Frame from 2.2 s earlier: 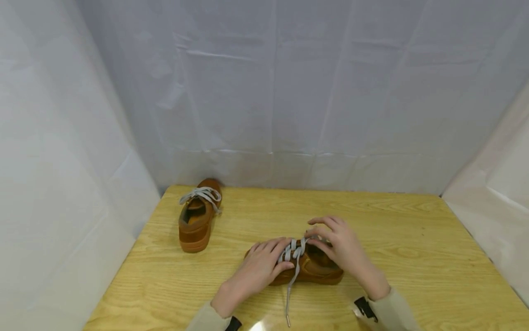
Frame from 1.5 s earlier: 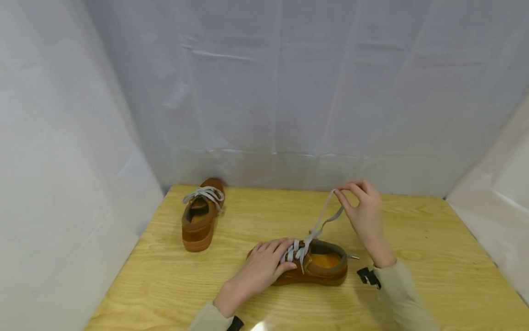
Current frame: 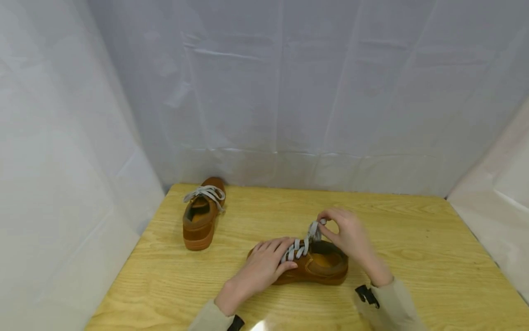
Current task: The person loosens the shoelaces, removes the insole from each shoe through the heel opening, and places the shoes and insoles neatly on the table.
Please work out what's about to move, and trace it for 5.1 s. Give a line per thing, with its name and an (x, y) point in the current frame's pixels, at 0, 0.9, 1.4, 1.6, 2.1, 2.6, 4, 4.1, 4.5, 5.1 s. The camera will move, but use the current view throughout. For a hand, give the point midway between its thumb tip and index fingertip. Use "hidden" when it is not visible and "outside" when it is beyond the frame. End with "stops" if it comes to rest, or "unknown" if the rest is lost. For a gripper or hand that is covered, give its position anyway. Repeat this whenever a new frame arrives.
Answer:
right hand: (309, 220) (299, 237) (310, 220) (318, 212) (312, 215) (303, 233) (295, 258) (298, 257) (315, 240) (317, 251)

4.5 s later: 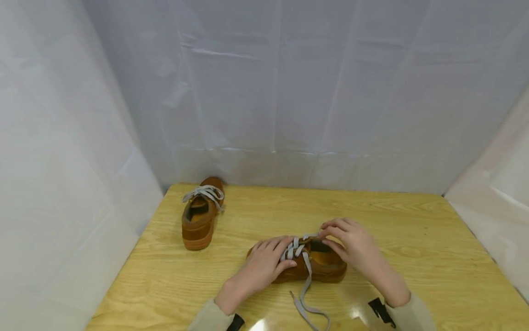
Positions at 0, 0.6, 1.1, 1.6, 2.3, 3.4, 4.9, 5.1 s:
right hand: (313, 238) (315, 249) (315, 247) (313, 242) (312, 242) (312, 245) (311, 242) (306, 259)

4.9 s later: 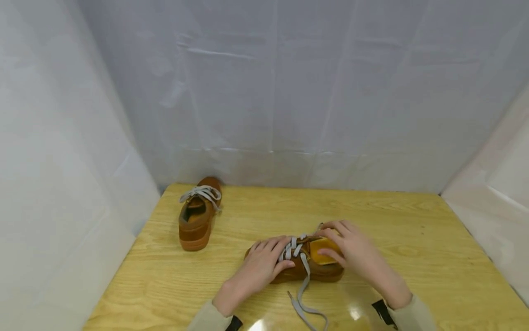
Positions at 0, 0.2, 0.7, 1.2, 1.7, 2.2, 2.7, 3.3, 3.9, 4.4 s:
yellow insole: (324, 250) (321, 251) (323, 250) (327, 251) (332, 249) (332, 248) (333, 248) (335, 248) (347, 246) (373, 225)
right hand: (308, 242) (302, 259) (309, 262) (320, 253) (310, 263) (308, 262) (309, 262) (314, 253) (331, 250) (357, 228)

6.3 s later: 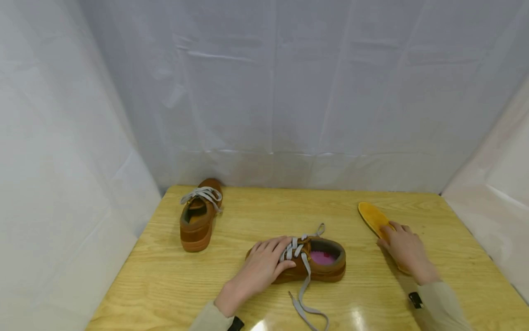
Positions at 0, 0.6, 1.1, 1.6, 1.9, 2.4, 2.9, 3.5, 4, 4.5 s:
yellow insole: (385, 232) (386, 231) (396, 228) (399, 225) stops
right hand: (367, 232) (373, 239) (376, 234) (381, 228) (381, 227) (369, 223) (321, 228) (313, 236) (313, 226) (312, 233)

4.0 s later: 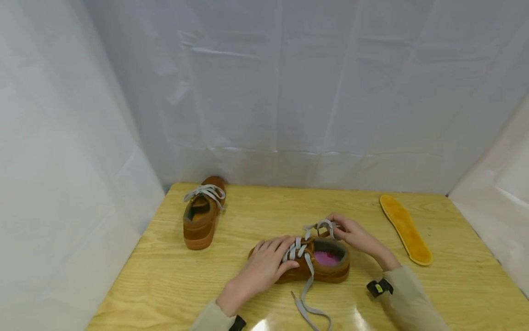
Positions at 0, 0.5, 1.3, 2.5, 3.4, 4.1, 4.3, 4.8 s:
brown leather shoe with grey laces: hidden (302, 259) (306, 255) (299, 249) (299, 249) (291, 247) (285, 245) (285, 244)
right hand: (317, 226) (315, 233) (320, 239) (313, 231) (312, 237) (300, 240) (290, 242) (284, 249)

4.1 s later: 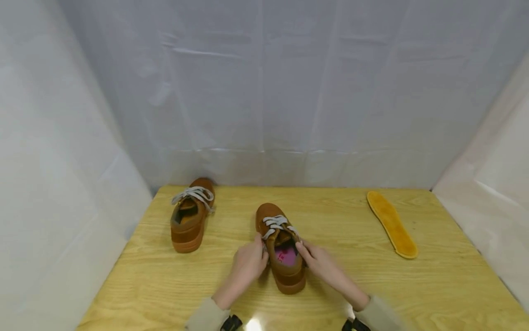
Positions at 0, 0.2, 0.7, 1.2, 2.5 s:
brown leather shoe with grey laces: (280, 246) (274, 244) (274, 243) (272, 239) (238, 208)
left hand: (257, 241) (249, 237) (251, 237) (261, 244) (227, 213)
right hand: (288, 239) (279, 241) (273, 248) (272, 250) (236, 219)

